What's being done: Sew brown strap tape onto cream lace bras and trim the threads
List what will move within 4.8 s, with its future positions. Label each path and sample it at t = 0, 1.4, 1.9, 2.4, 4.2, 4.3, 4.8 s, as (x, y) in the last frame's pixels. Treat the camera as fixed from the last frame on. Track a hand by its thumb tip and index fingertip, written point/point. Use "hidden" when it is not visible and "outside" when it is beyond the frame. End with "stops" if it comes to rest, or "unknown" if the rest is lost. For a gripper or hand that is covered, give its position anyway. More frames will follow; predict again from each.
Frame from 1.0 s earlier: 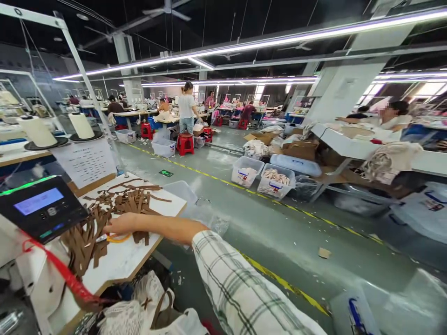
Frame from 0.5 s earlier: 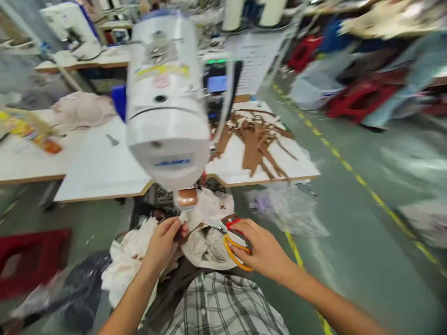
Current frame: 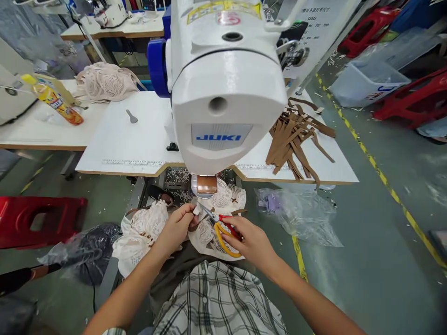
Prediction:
scissors with red and yellow handles: (222, 230) hidden (268, 149) stops
cream lace bra with brown straps: (213, 223) hidden hidden (241, 221) (223, 194) stops

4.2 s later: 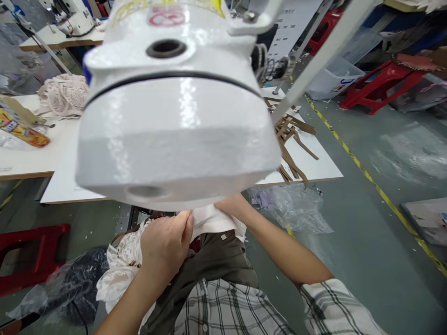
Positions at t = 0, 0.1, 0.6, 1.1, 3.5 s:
cream lace bra with brown straps: (212, 221) (212, 221) (210, 220) (209, 221) (246, 204)
right hand: (197, 182)/(198, 187) (197, 183)/(197, 185) (201, 186)/(198, 185) (203, 190)/(199, 186) (254, 228)/(256, 230)

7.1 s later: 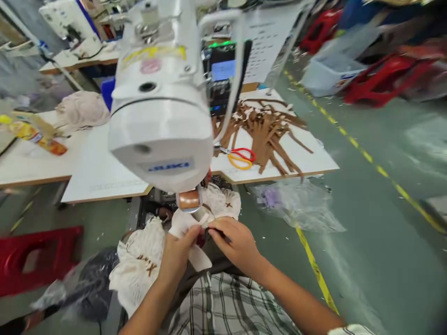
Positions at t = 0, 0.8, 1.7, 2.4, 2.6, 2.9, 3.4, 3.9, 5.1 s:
cream lace bra with brown straps: (206, 216) (201, 221) (204, 216) (206, 217) (204, 215) (192, 230) (177, 210) (176, 209) (177, 214)
right hand: (212, 229)/(206, 227) (212, 238)/(210, 240) (218, 233)/(218, 230) (209, 228)/(212, 231) (211, 227)/(217, 234) (203, 232)/(199, 232) (195, 201)/(199, 201) (196, 194)/(193, 198) unknown

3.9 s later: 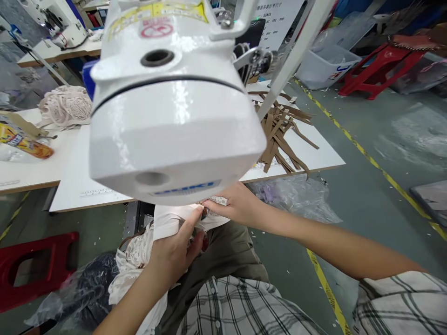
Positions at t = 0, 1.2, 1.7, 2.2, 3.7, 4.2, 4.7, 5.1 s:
scissors with red and yellow handles: (250, 159) (250, 159) (250, 159) (250, 159) (250, 159) (250, 159) (250, 159) (252, 174)
cream lace bra with brown straps: (183, 220) (183, 224) (195, 234) (201, 218) (218, 217) (215, 218) (219, 215) (214, 218)
left hand: (197, 233)/(200, 207) (199, 229)/(195, 206) (201, 226)/(190, 205) (203, 225)/(196, 201) (211, 238)/(210, 255) (204, 233)/(206, 246) (202, 224)/(201, 238) (194, 227)/(198, 235)

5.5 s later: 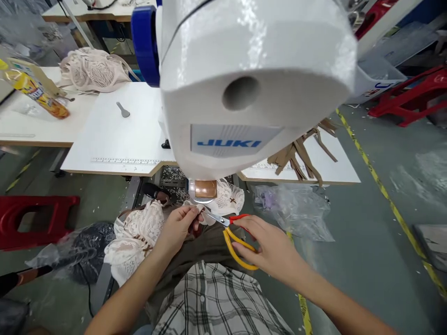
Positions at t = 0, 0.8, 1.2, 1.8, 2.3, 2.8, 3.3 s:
scissors with red and yellow handles: (234, 234) (231, 238) (227, 239) (231, 239) (222, 234) (219, 234) (258, 166)
left hand: (199, 206)/(200, 219) (194, 214)/(196, 220) (194, 219)/(197, 226) (195, 209)/(194, 220) (190, 207)/(190, 219) (192, 210)/(191, 222) (193, 207)/(196, 218)
right hand: (239, 241)/(233, 227) (235, 241)/(227, 228) (231, 242)/(224, 229) (238, 247)/(230, 230) (229, 244)/(223, 226) (223, 238)/(218, 226) (249, 180)/(250, 170)

